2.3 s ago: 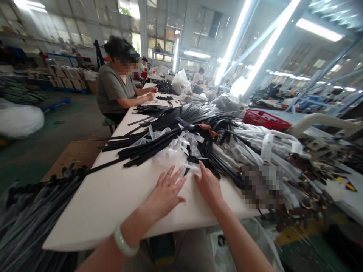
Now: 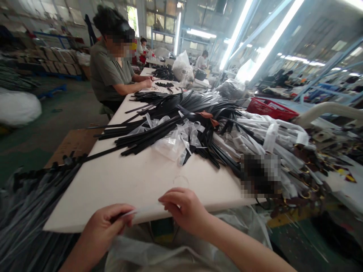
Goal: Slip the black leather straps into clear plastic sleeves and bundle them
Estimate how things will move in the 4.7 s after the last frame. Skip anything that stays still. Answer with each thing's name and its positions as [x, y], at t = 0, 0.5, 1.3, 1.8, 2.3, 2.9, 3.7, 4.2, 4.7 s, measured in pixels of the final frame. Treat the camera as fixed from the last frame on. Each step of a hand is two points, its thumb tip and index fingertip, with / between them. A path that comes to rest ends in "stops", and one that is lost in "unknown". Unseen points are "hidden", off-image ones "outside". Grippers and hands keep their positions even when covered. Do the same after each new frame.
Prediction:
clear plastic sleeve: [145, 212] [138, 223] [155, 225] [155, 224] [152, 231] [155, 227] [156, 225] [158, 235] [161, 223]
black leather strap: hidden hidden [215, 144] [216, 151] [199, 169] [200, 171] [194, 177] [201, 185] [215, 196]
left hand: [138, 212]/[138, 216] [132, 228]/[137, 198] [158, 212]/[161, 190] [154, 218]/[158, 192] [149, 226]/[160, 198] [150, 225]/[161, 197] [154, 221]/[162, 196] [158, 230]/[165, 198] [165, 231]/[167, 217]
right hand: [164, 205]/[155, 206] [156, 213]/[154, 218] [217, 160]/[218, 163] [219, 188]/[219, 195] [176, 210]/[178, 217] [175, 209]/[177, 214] [170, 210]/[167, 211] [185, 195]/[172, 195] [174, 218]/[164, 210]

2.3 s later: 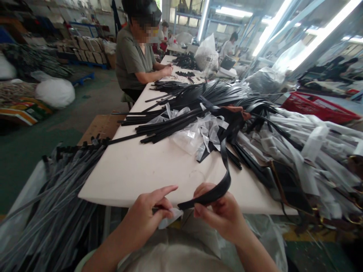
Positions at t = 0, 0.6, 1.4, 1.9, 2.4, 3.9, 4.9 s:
clear plastic sleeve: [169, 218] [172, 215] [173, 213] [175, 223] [179, 213] [177, 221] [181, 226]
black leather strap: [225, 166] [226, 169] [216, 174] [223, 184] [241, 199] [222, 217] [195, 221]
left hand: [166, 212]/[177, 188] [168, 212]/[178, 188] [171, 209]/[179, 187] [175, 218]/[182, 190] [182, 221]/[184, 208] [177, 218]/[181, 228] [177, 235]/[187, 242]
right hand: [196, 204]/[198, 212] [195, 203]/[196, 208] [188, 203]/[185, 202] [205, 191]/[190, 188] [192, 211]/[183, 201] [203, 203]/[198, 214] [195, 218]/[189, 221]

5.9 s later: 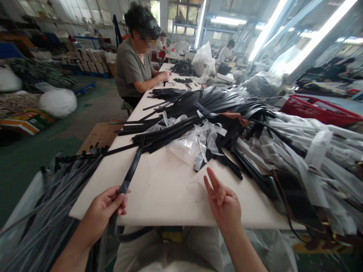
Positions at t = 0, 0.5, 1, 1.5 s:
right hand: [214, 200]/[221, 204] [216, 199]/[225, 203] [218, 198]/[229, 204] [215, 198]/[224, 205]

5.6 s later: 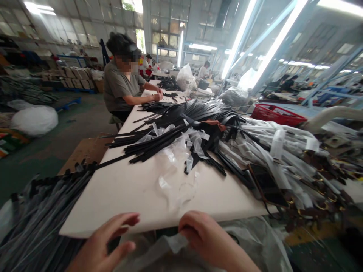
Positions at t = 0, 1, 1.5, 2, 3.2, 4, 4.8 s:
clear plastic sleeve: [170, 243] [102, 229] [111, 223] [119, 226] [125, 222] [127, 225] [113, 225]
black leather strap: hidden [162, 146] [158, 147] [163, 161] [166, 163] [170, 171] [146, 177]
left hand: [143, 243]/[148, 219] [110, 230]/[106, 220] [120, 222]/[117, 212] [127, 227]/[127, 213] [126, 227]/[128, 213] [125, 227]/[131, 212] [110, 228]/[118, 212]
right hand: [186, 231]/[181, 236] [152, 157]/[148, 158] [151, 160]/[147, 161] [145, 202]/[142, 206] [149, 204]/[145, 207] [157, 201]/[157, 208] [148, 217]/[140, 204]

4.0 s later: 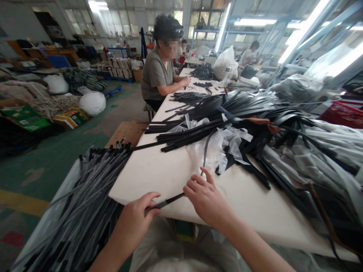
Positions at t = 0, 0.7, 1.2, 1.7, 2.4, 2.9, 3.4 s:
clear plastic sleeve: [159, 206] [147, 201] [145, 202] [141, 211] [149, 211] [159, 230] [121, 267]
black leather strap: [203, 166] [177, 166] [172, 169] [173, 173] [175, 175] [184, 188] [160, 196]
left hand: [157, 208]/[162, 195] [145, 204]/[150, 191] [145, 203]/[147, 191] [145, 208]/[145, 197] [154, 211]/[152, 198] [166, 227]/[165, 204] [145, 233]/[145, 203]
right hand: [188, 193]/[187, 200] [178, 205]/[171, 191] [217, 155]/[218, 153] unknown

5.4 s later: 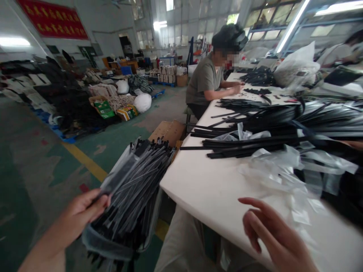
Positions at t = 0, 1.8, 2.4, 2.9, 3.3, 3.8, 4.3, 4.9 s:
clear plastic sleeve: hidden [254, 250] [223, 218] [194, 208] [193, 208] [199, 203] [201, 208] [190, 208]
black leather strap: hidden hidden hidden [250, 149] [253, 150] [264, 166] [260, 170] [257, 176]
right hand: [250, 216]/[241, 202] [268, 265]/[266, 267] [226, 207]/[220, 207] [228, 150]/[226, 151] [232, 153]/[230, 154] [233, 202]/[226, 204] [233, 203]/[229, 209] [234, 196]/[239, 200]

